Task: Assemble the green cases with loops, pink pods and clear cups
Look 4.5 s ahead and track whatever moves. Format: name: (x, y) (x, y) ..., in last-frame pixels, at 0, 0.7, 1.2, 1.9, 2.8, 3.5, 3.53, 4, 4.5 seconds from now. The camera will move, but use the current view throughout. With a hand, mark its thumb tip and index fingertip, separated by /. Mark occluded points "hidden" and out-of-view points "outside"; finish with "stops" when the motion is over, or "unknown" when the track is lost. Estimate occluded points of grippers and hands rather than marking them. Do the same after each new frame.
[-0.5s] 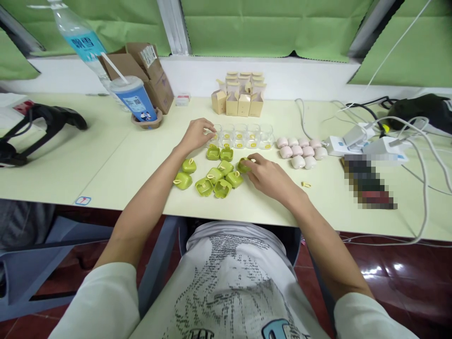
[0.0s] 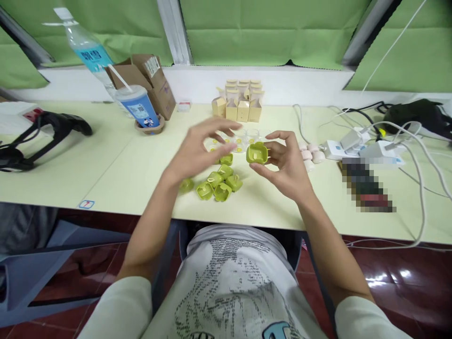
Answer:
green plastic case: (257, 153) (246, 156) (252, 158) (257, 156) (264, 161) (256, 148) (257, 149) (249, 144) (231, 144)
small yellow loop: (269, 151) (260, 158) (262, 160) (268, 155) hidden hidden hidden hidden (290, 187)
left hand: (239, 147)/(241, 130) (248, 177)/(245, 148) (253, 179)/(252, 149) (260, 178)/(260, 144) (267, 184)/(267, 148) (264, 155)/(257, 142) (263, 153)/(257, 144) (262, 153)/(253, 128) (250, 156)/(239, 129)
right hand: (248, 164)/(263, 142) (261, 160)/(260, 153) (258, 162)/(263, 159) (264, 161)/(270, 155) (271, 166)/(255, 142) (256, 144)/(248, 148) (257, 144)/(248, 148) (258, 139)/(252, 144) (280, 175)/(280, 177)

